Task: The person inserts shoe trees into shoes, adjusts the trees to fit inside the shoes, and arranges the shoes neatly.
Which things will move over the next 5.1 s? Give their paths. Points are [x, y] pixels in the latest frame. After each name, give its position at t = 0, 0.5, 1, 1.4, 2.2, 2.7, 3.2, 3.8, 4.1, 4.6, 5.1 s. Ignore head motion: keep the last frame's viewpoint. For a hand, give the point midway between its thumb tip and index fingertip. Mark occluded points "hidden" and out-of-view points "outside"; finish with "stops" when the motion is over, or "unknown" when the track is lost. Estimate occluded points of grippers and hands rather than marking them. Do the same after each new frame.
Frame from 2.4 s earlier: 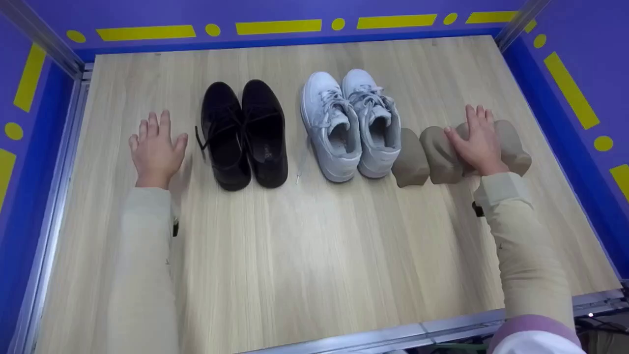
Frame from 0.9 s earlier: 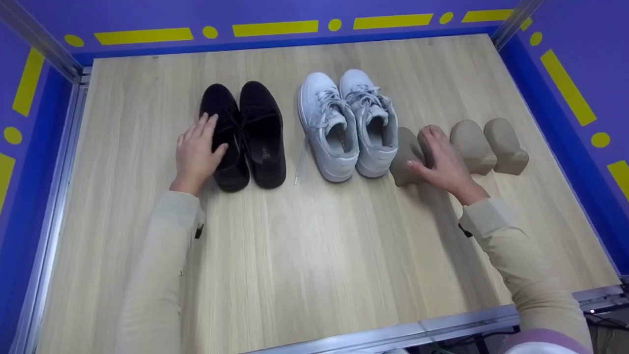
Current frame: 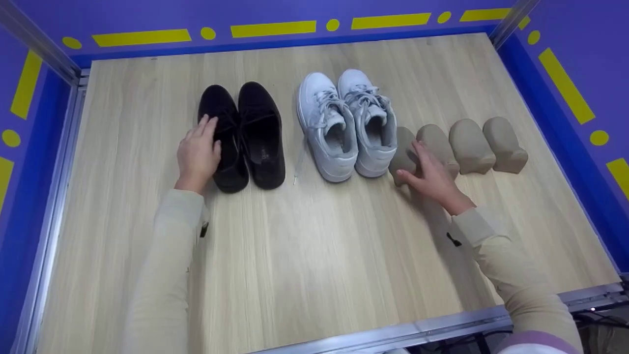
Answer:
tan shoe tree: [403, 155] [403, 155] [403, 155] [404, 154] [408, 152] [416, 143] [418, 131] [415, 123] [409, 120] [389, 121] [364, 126]
left hand: [222, 134] [222, 134] [222, 134] [222, 135] [222, 135] [221, 132] [217, 127] stops
right hand: [408, 161] [407, 164] [407, 165] [405, 168] [410, 166] [421, 158] [425, 148] [421, 141] [416, 139] [399, 139] [376, 143]

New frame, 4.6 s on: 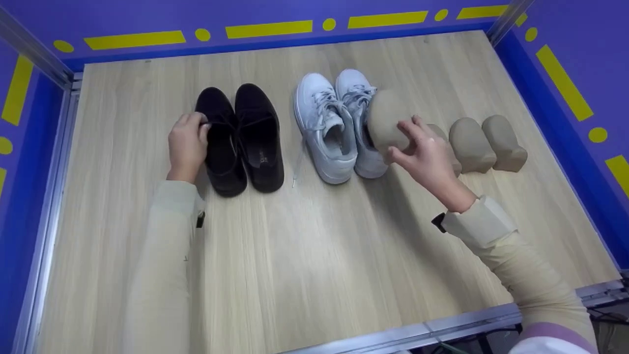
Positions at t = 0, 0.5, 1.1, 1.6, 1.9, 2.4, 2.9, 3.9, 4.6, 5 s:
tan shoe tree: [389, 123] [364, 128] [342, 136] [327, 143] [316, 146] [298, 150] [283, 150] [257, 156] [236, 159] [231, 159]
right hand: [399, 140] [376, 145] [356, 151] [341, 155] [331, 158] [313, 161] [299, 163] [272, 165] [249, 168] [244, 165]

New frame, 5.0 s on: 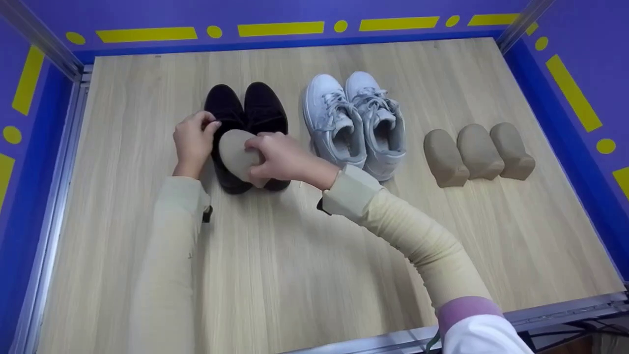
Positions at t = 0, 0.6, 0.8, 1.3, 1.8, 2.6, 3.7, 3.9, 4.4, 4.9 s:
tan shoe tree: [241, 156] [234, 155] [231, 156] [225, 153] [222, 153] [221, 153] [228, 151] [227, 151] [225, 150] [223, 148]
right hand: [253, 163] [247, 163] [247, 163] [242, 160] [239, 160] [238, 159] [228, 151] [227, 151] [225, 147] [223, 146]

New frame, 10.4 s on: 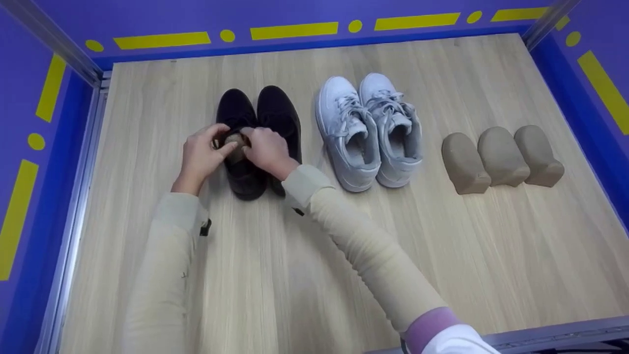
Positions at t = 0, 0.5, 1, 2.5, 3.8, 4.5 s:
left hand: [237, 139] [244, 139] [243, 138] [274, 131] [277, 126] [279, 125]
right hand: [247, 146] [254, 151] [256, 151] [302, 140] [339, 137] [374, 130]

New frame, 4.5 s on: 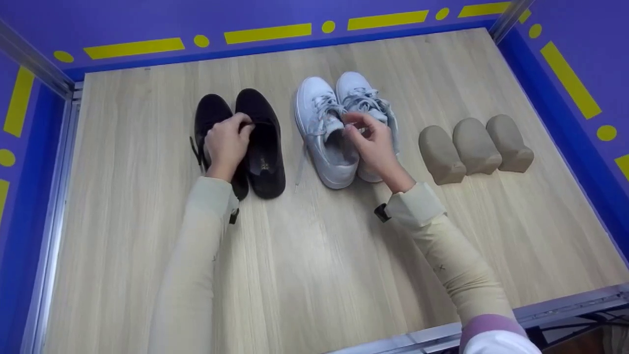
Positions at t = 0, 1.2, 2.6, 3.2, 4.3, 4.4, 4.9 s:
tan shoe tree: [441, 154] [441, 154] [438, 152] [439, 152] [435, 149] [435, 148] [439, 138]
right hand: [350, 126] [409, 135] [448, 152] [451, 158] [445, 160] [445, 159] [447, 152]

